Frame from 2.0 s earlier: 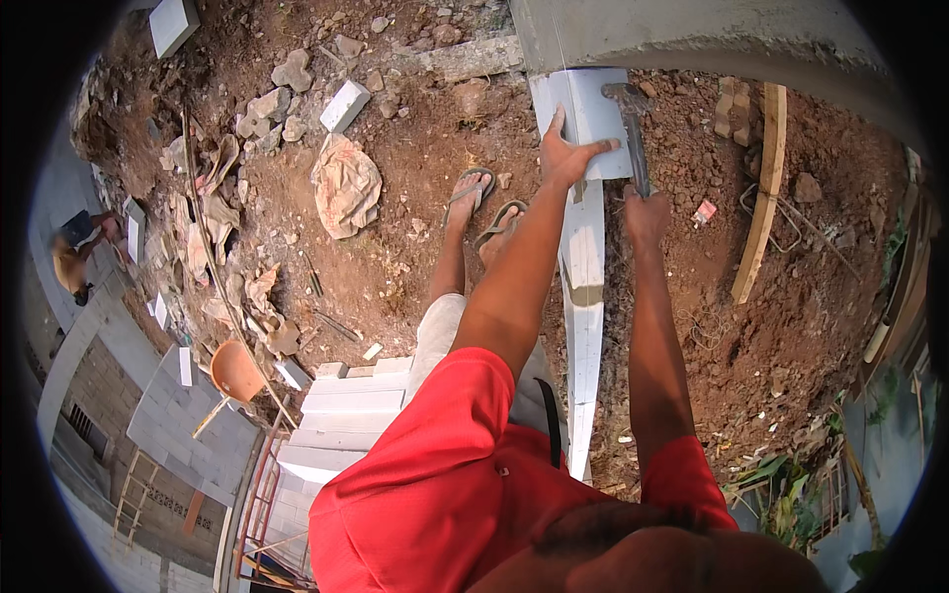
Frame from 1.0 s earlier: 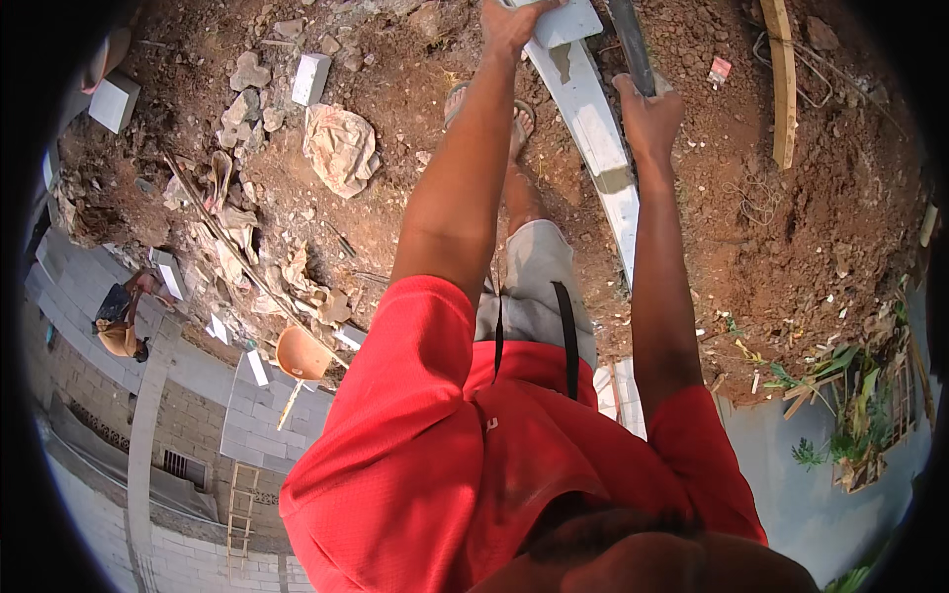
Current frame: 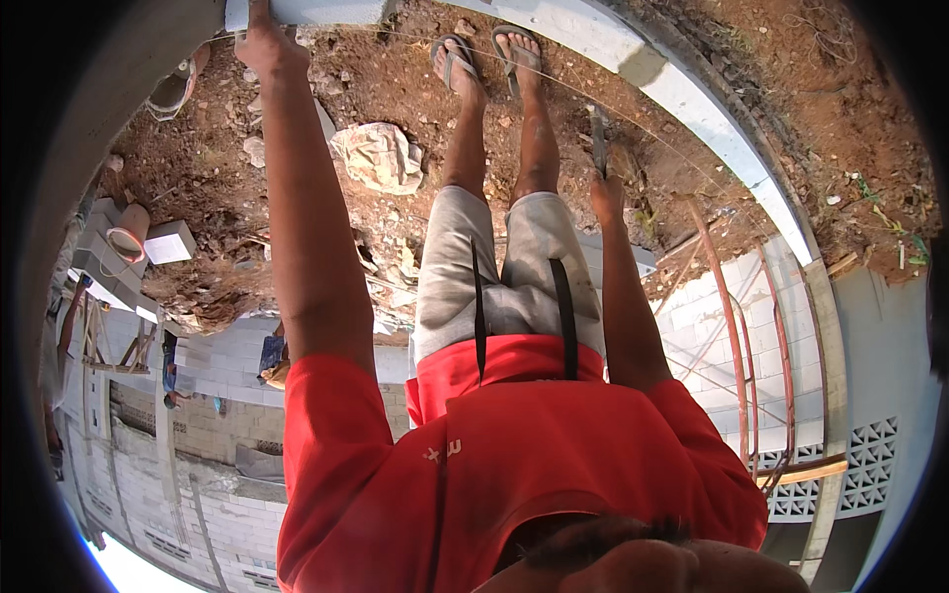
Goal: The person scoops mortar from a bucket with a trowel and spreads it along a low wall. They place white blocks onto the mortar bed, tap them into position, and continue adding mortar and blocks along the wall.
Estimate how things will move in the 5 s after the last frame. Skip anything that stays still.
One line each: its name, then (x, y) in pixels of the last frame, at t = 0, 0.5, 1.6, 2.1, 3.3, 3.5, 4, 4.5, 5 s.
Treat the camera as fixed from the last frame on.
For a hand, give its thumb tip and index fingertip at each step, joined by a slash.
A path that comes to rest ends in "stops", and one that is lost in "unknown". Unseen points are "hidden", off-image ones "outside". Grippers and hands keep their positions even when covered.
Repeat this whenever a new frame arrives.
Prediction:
claw hammer: (599, 145) (578, 150) (446, 36) (449, 31) (573, 86) (542, 91) (414, 111) (326, 82) (281, 49)
white block: (308, 10) (315, 5) outside outside outside outside outside outside outside
left hand: outside outside outside outside (396, 231)/(405, 237) (329, 202)/(333, 205) (297, 66)/(301, 45) outside outside
right hand: (590, 173)/(599, 182) (574, 187)/(574, 193) (408, 70)/(419, 89) (422, 68)/(434, 82) (595, 129)/(622, 121) (564, 142)/(591, 127) (418, 161)/(439, 147) (301, 141)/(334, 129) (257, 104)/(295, 90)

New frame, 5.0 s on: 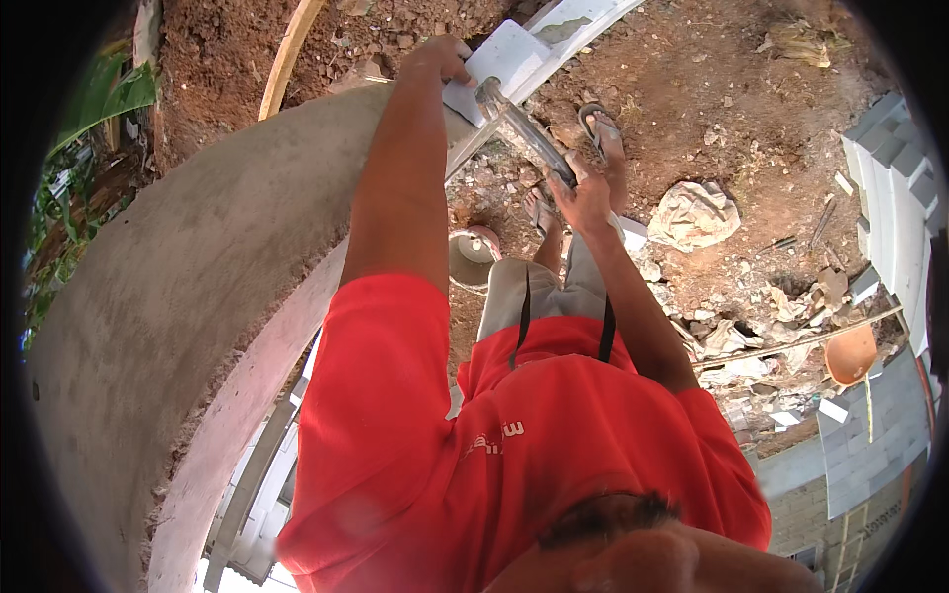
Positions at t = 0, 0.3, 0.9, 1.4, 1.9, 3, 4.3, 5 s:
claw hammer: (528, 133) (522, 137) (505, 144) (645, 226) (634, 243) (519, 199) hidden hidden
wooden-handled trowel: (475, 250) (475, 250) (475, 250) (475, 250) (475, 250) (475, 250) (486, 228) (486, 243)
left hand: (469, 84)/(467, 62) (465, 86)/(463, 64) (463, 84)/(462, 63) (480, 47)/(475, 20) (503, 93)/(502, 67) (516, 307)/(517, 306) (477, 273)/(467, 267) (483, 286)/(482, 285)
right hand: (545, 175)/(565, 154) (542, 181)/(564, 163) (534, 184)/(555, 161) (639, 263)/(647, 263) (625, 273)/(623, 275) (533, 211)/(541, 198) (491, 225)/(483, 214) (560, 194)/(573, 183)

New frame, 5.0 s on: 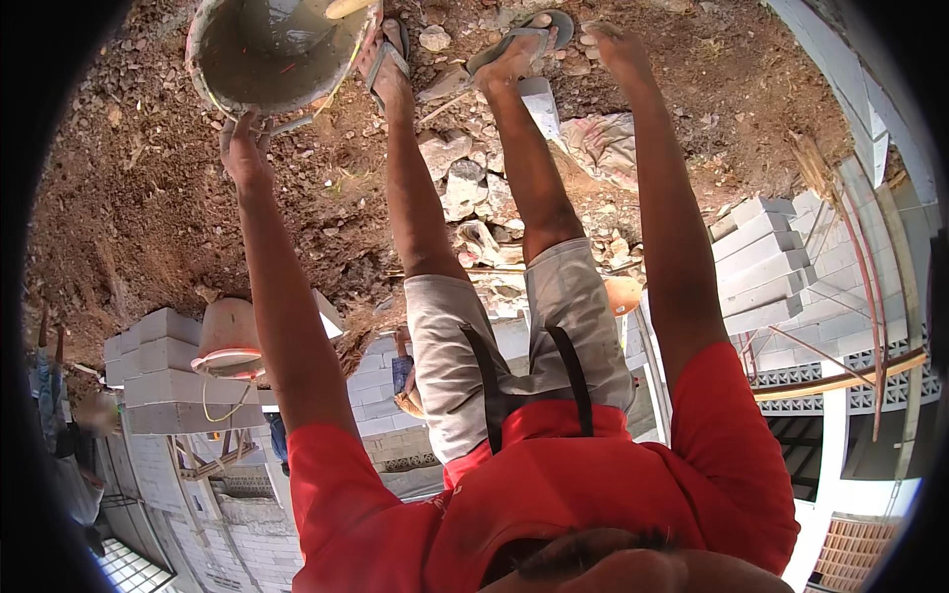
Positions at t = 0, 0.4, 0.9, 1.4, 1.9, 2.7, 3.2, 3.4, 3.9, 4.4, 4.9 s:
mortar bucket: (282, 44) (277, 35) (297, 40) (357, 31) (702, 164) (803, 224) (735, 257) (733, 256) (735, 262) (724, 264) (733, 266)
wooden-handled trowel: (326, 12) (326, 12) (326, 12) (370, 43) (599, 188) (918, 254) (918, 219) (920, 221) hidden (924, 220) hidden
left hand: (252, 109)/(243, 107) (259, 101)/(231, 114) (275, 95)/(260, 90) (318, 92)/(310, 94) (505, 207)/(507, 197) (710, 252)/(725, 246) (607, 318)/(611, 322) (603, 314)/(606, 321) (610, 318)/(618, 313) (595, 328)/(597, 318) (604, 328)/(604, 313)
right hand: (585, 31)/(598, 32) (546, 108)/(544, 126) outside (417, 65)/(423, 40) (634, 250)/(611, 217) (869, 282)/(873, 253) (871, 251)/(882, 228) (875, 252)/(879, 225) (888, 240)/(887, 209) (894, 242)/(874, 211) (890, 226)/(880, 193)

